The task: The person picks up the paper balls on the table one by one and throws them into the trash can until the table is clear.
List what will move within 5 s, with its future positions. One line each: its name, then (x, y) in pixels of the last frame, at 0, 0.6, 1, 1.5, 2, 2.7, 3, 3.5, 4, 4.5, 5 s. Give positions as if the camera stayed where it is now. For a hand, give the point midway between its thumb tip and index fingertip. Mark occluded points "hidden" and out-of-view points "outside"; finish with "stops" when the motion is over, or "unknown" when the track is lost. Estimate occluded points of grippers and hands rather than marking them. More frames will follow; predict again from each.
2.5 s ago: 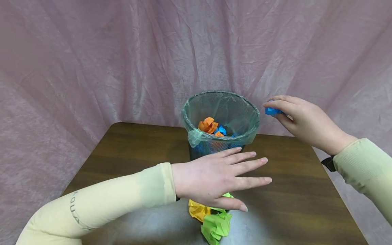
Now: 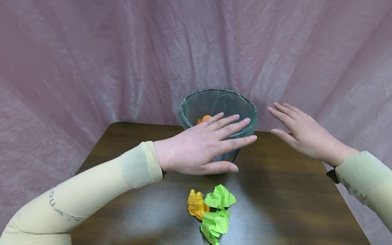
right hand: (268, 121) (266, 148) (260, 163) (250, 178) (234, 190) (218, 200) (218, 200) (220, 198) (220, 199) (223, 201) (224, 201)

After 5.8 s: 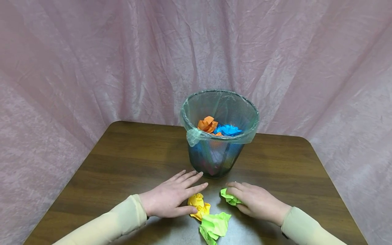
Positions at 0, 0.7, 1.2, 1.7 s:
green crumpled paper ball: (230, 197) (252, 188) (266, 172) (279, 157)
left hand: (200, 197) (217, 205) (227, 209) (240, 210)
right hand: (228, 198) (245, 191) (261, 176) (272, 161)

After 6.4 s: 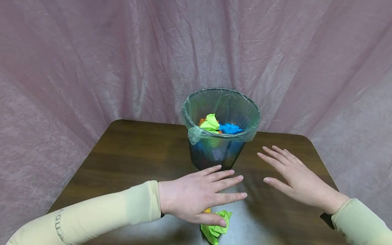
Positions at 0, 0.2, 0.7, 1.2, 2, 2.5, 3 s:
green crumpled paper ball: (216, 228) (216, 228) (216, 228) (219, 227) (223, 224) (223, 230) (226, 226)
left hand: (233, 208) (230, 218) (224, 233) (225, 236) (224, 244) (222, 239) (224, 229)
right hand: (259, 166) (255, 176) (250, 193) (248, 198) (246, 201) (246, 201) (249, 199)

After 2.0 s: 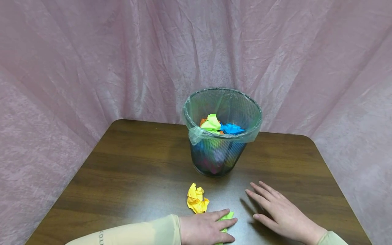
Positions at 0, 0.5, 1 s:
left hand: outside (223, 240) (225, 230)

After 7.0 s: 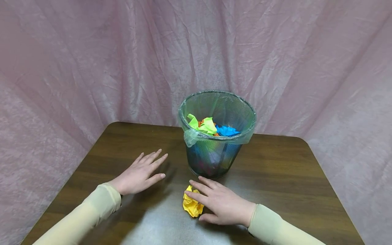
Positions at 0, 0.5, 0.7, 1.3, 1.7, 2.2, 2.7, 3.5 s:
yellow crumpled paper ball: (193, 202) (190, 203) (189, 203) (186, 205) (182, 205) (183, 204) (208, 198) (261, 179)
right hand: (191, 205) (184, 207) (182, 208) (184, 212) (183, 215) (183, 213) (205, 205) (255, 186)

